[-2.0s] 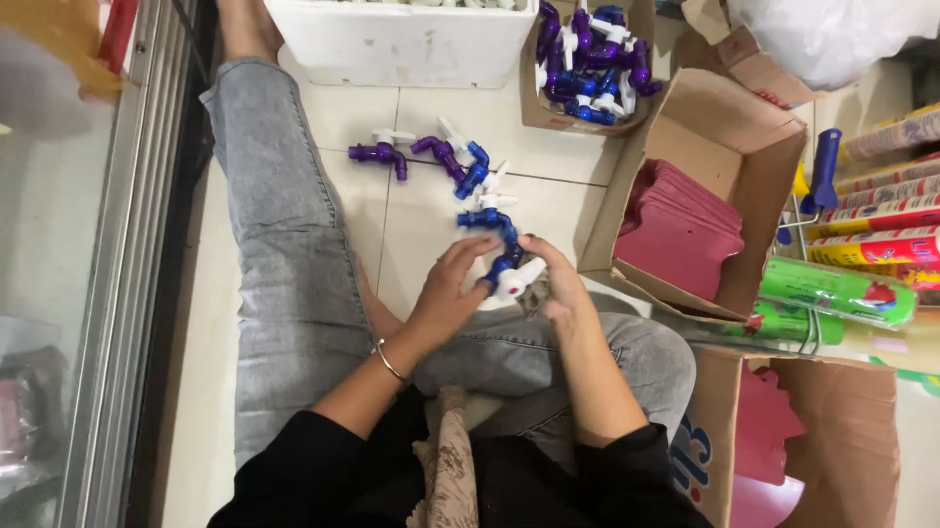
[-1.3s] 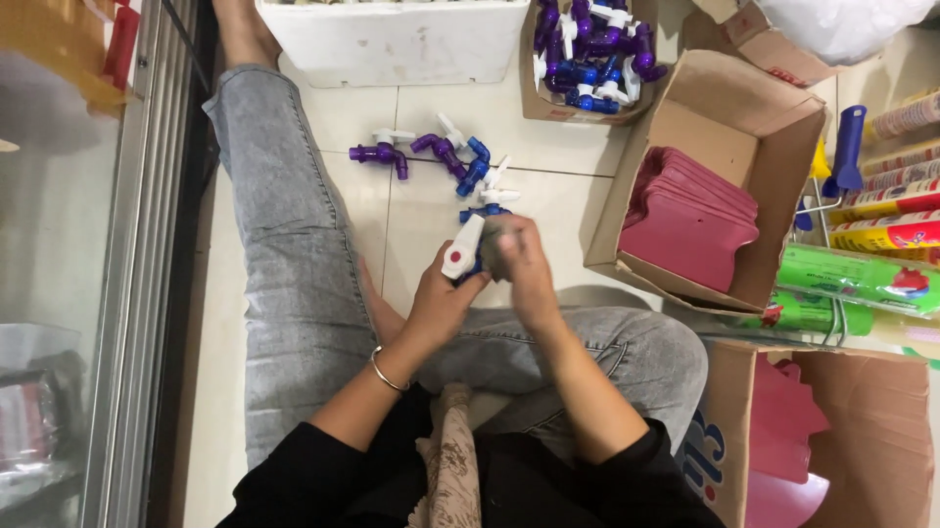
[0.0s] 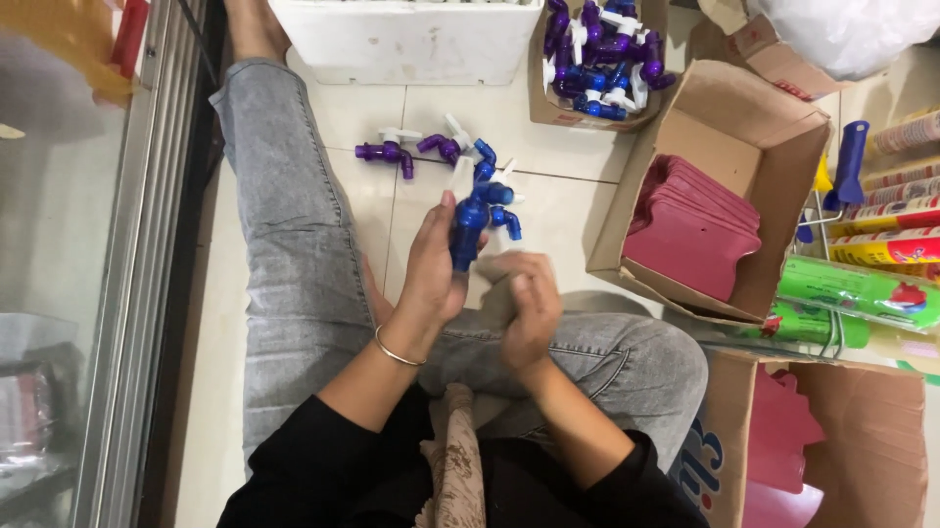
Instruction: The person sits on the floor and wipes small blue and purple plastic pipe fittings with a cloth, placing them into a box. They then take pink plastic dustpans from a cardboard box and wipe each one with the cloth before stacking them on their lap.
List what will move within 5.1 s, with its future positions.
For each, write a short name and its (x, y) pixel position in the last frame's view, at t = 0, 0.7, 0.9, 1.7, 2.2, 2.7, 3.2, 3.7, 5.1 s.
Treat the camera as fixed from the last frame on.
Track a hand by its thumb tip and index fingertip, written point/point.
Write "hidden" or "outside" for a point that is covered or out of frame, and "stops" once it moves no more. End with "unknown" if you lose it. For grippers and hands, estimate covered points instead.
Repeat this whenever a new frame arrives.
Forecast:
blue plastic tap with white handle: (470, 220) (469, 223) (459, 221) (466, 244) (481, 250) (538, 162) (608, 53) hidden hidden
blue plastic tap with white handle: (504, 219) (504, 219) (504, 219) (504, 219) (504, 219) (504, 219) (504, 219) (477, 242) (474, 251)
grey-brown wiping cloth: (498, 298) (491, 254) (472, 269) (491, 281) (475, 299) (546, 228) (546, 187) (505, 269) (526, 283)
left hand: (448, 191)/(465, 213) (474, 233)/(482, 228) (443, 207)/(466, 226) (445, 215)/(474, 242) (452, 219)/(479, 256) (460, 239)/(480, 258) (476, 259)/(480, 261) (469, 240)/(473, 247) (492, 252)/(488, 233)
right hand: (517, 275)/(492, 262) (486, 267)/(494, 238) (473, 285)/(469, 264) (486, 287)/(473, 269) (474, 302)/(465, 297) (525, 190)/(532, 212) (521, 160)/(532, 170) (489, 264)/(502, 251) (523, 285)/(528, 239)

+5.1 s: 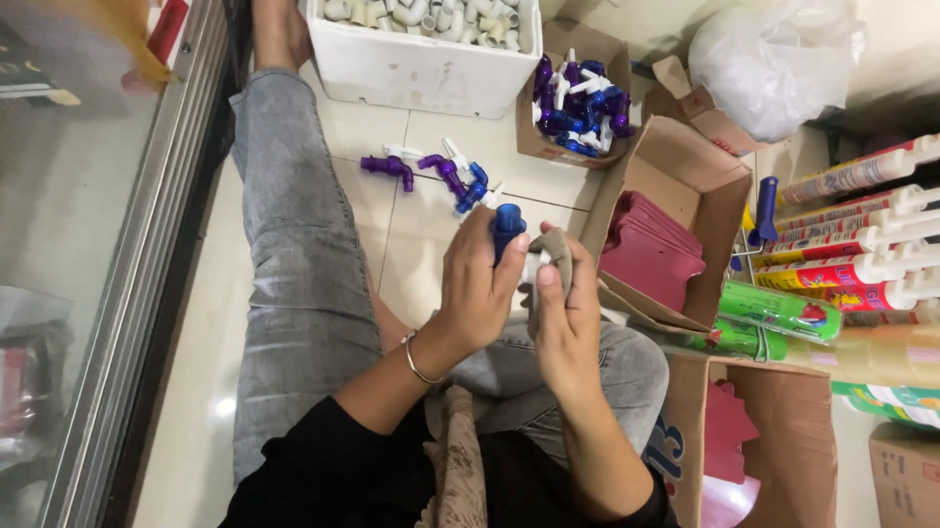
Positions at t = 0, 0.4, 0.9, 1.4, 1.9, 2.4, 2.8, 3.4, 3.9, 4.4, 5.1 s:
blue plastic tap with white handle: (510, 235) (544, 235) (515, 252) (507, 251) (510, 273) (501, 275) (521, 266) (491, 263) (588, 105) (576, 73) hidden
blue plastic tap with white handle: (476, 189) (476, 189) (476, 189) (476, 189) (476, 189) (476, 189) (476, 189) (476, 189) (476, 189) (480, 206) (509, 259)
grey-brown wiping cloth: (551, 264) (557, 306) (589, 287) (559, 308) (516, 344) (539, 267) (610, 263) (517, 289) (585, 147) (494, 231) (544, 284)
left hand: (526, 235)/(516, 224) (528, 235)/(506, 216) (475, 233)/(494, 240) (472, 221)/(489, 249) (491, 230)/(498, 258) (492, 231)/(505, 268) (514, 279)/(508, 249) (487, 280)/(480, 258) (468, 289)/(462, 273) (464, 290)/(461, 276) (491, 252)/(505, 254)
right hand: (552, 263)/(551, 229) (554, 272)/(568, 251) (576, 299)/(632, 257) (551, 300)/(543, 269) (529, 283)/(500, 278) (524, 290)/(518, 265) (627, 258)/(623, 239) (496, 271)/(502, 249) (578, 116)/(590, 112) (479, 234)/(496, 217) (537, 250)/(540, 242)

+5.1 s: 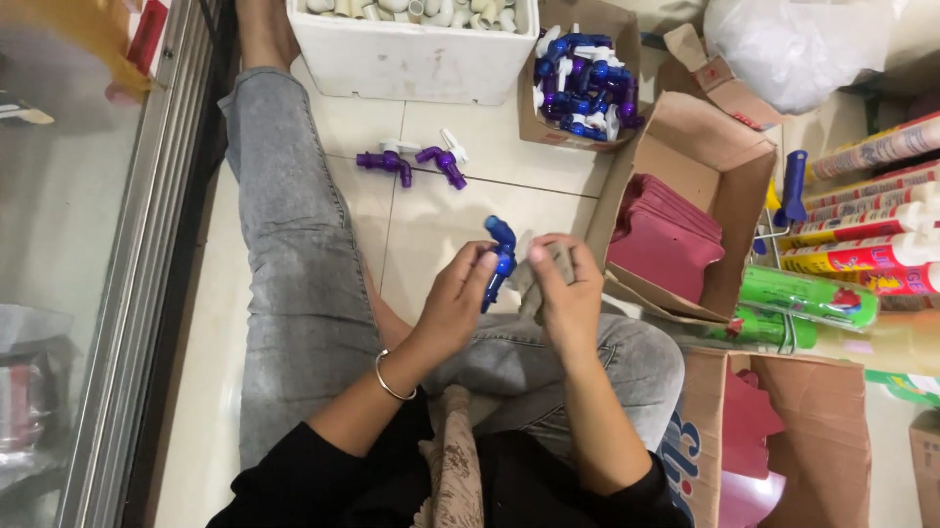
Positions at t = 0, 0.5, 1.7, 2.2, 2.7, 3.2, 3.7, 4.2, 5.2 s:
blue plastic tap with white handle: (501, 261) (478, 242) (516, 283) (498, 283) (490, 269) (439, 254) (579, 141) (607, 65) (607, 65)
purple plastic tap with white handle: (445, 160) (445, 160) (445, 160) (445, 160) (445, 160) (445, 160) (445, 160) (442, 160) (446, 252)
grey-brown wiping cloth: (545, 282) (490, 307) (580, 263) (534, 270) (508, 298) (483, 319) (565, 197) (475, 182) (474, 275)
left hand: (487, 251)/(503, 251) (460, 248)/(488, 237) (507, 262)/(525, 283) (520, 284)/(502, 275) (470, 249)/(486, 256) (407, 225)/(432, 234) (439, 252)/(443, 258) (445, 257)/(449, 262) (442, 247)/(463, 245)
right hand: (536, 247)/(539, 237) (489, 314)/(480, 298) (578, 255)/(579, 216) (522, 278)/(509, 252) (509, 267)/(505, 262) (470, 296)/(466, 313) (562, 145)/(562, 163) (456, 180)/(479, 169) (459, 284)/(456, 262)

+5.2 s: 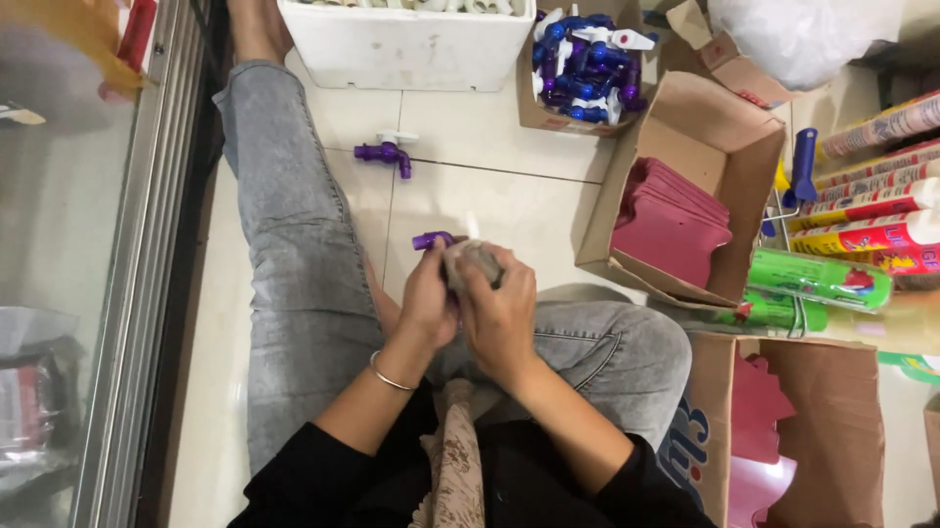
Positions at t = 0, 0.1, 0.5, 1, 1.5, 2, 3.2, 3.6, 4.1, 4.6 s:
purple plastic tap with white handle: (445, 243) (444, 248) (465, 281) (478, 308) (479, 294) (465, 258) (607, 85) (591, 23) hidden hidden
purple plastic tap with white handle: (386, 153) (386, 153) (386, 153) (386, 153) (386, 153) (386, 153) (383, 153) (389, 156) (437, 186) (535, 249)
grey-brown wiping cloth: (473, 265) (466, 279) (507, 298) (533, 254) (523, 270) (510, 274) (588, 135) (557, 160) (540, 252) (566, 248)
left hand: (441, 238)/(463, 236) (431, 239)/(454, 240) (457, 251)/(482, 263) (483, 268)/(505, 309) (469, 268)/(474, 282) (427, 257)/(453, 261) (408, 177)/(396, 162) (377, 178)/(367, 149) (431, 201)/(421, 196) (524, 278)/(513, 259)
right hand: (459, 275)/(455, 253) (456, 293)/(451, 271) (502, 311)/(492, 293) (543, 244)/(533, 236) (497, 278)/(509, 266) (499, 277)/(513, 261) (587, 86)/(591, 108) (554, 116)/(547, 126) (539, 223)/(559, 223) (579, 221)/(570, 215)

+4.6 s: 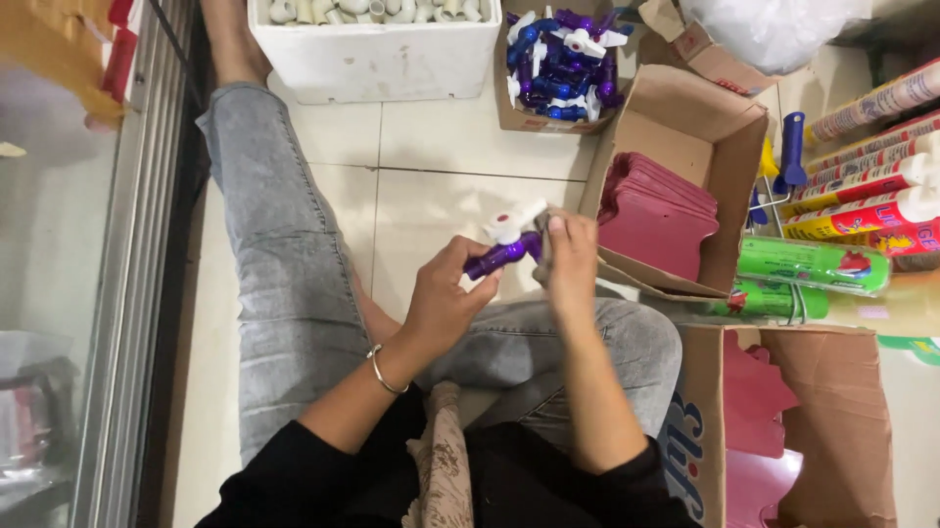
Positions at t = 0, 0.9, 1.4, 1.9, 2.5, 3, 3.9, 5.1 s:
purple plastic tap with white handle: (508, 248) (460, 271) (470, 323) (483, 230) hidden hidden hidden hidden
grey-brown wiping cloth: (546, 246) (480, 335) (512, 331) (517, 266) (475, 251) (446, 320) (439, 324) (450, 328)
flat pink plastic dustpan: hidden hidden hidden hidden hidden (742, 451) (761, 494) (759, 458)
left hand: (500, 277)/(488, 258) (444, 270)/(464, 281) (482, 342)/(462, 307) (442, 267)/(428, 262) (425, 265)/(446, 259) (458, 303)/(453, 294) (450, 311)/(449, 305) (459, 315)/(450, 310)
right hand: (556, 218)/(549, 213) (444, 346)/(469, 324) (508, 290)/(487, 310) (496, 230)/(500, 238) (477, 223)/(479, 216) (800, 358)/(801, 349) (808, 473)/(810, 516) (723, 457)/(768, 427)

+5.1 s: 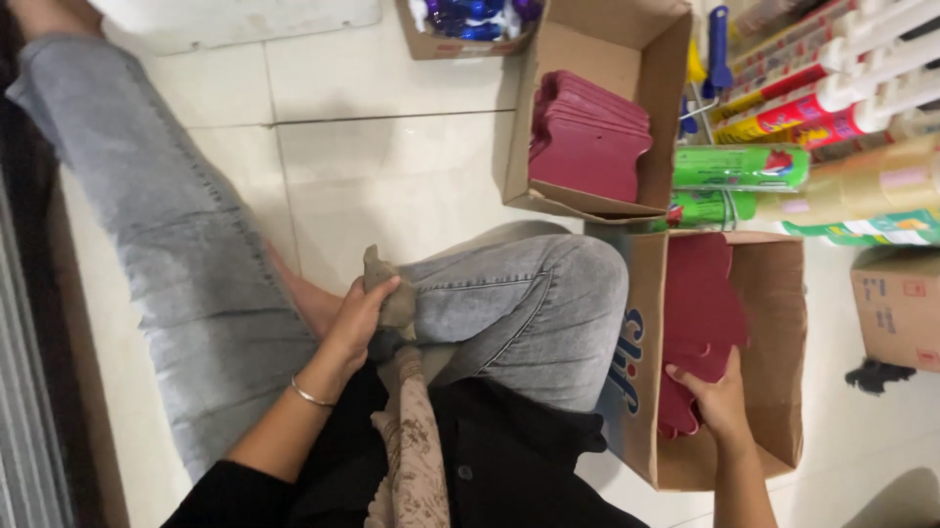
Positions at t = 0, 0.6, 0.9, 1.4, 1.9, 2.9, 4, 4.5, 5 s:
grey-brown wiping cloth: (389, 292) (375, 286) (384, 285) (379, 281) (379, 284) (407, 276) (401, 290) (392, 302) (385, 304)
flat pink plastic dustpan: (702, 359) (724, 385) (746, 398) (743, 376) (695, 353) hidden (698, 336) stops
stack of pink plastic dustpans: (589, 136) (589, 136) (589, 136) (589, 136) (589, 136) (566, 129) (582, 157) (584, 167) (589, 138)
left hand: (396, 277)/(387, 272) (380, 272)/(373, 267) (389, 273)/(381, 268) (384, 270)/(379, 263) (382, 268)/(380, 265) (416, 262)/(407, 258) (410, 272)/(399, 273) (400, 287)/(394, 281) (392, 290)/(387, 285)
right hand: (671, 367)/(708, 331) (714, 382)/(751, 362) (764, 406)/(775, 385) (763, 370)/(768, 361) (665, 351)/(724, 330) (577, 128)/(579, 59) (585, 191)/(604, 111) (595, 222)/(576, 119) (606, 202)/(613, 87)

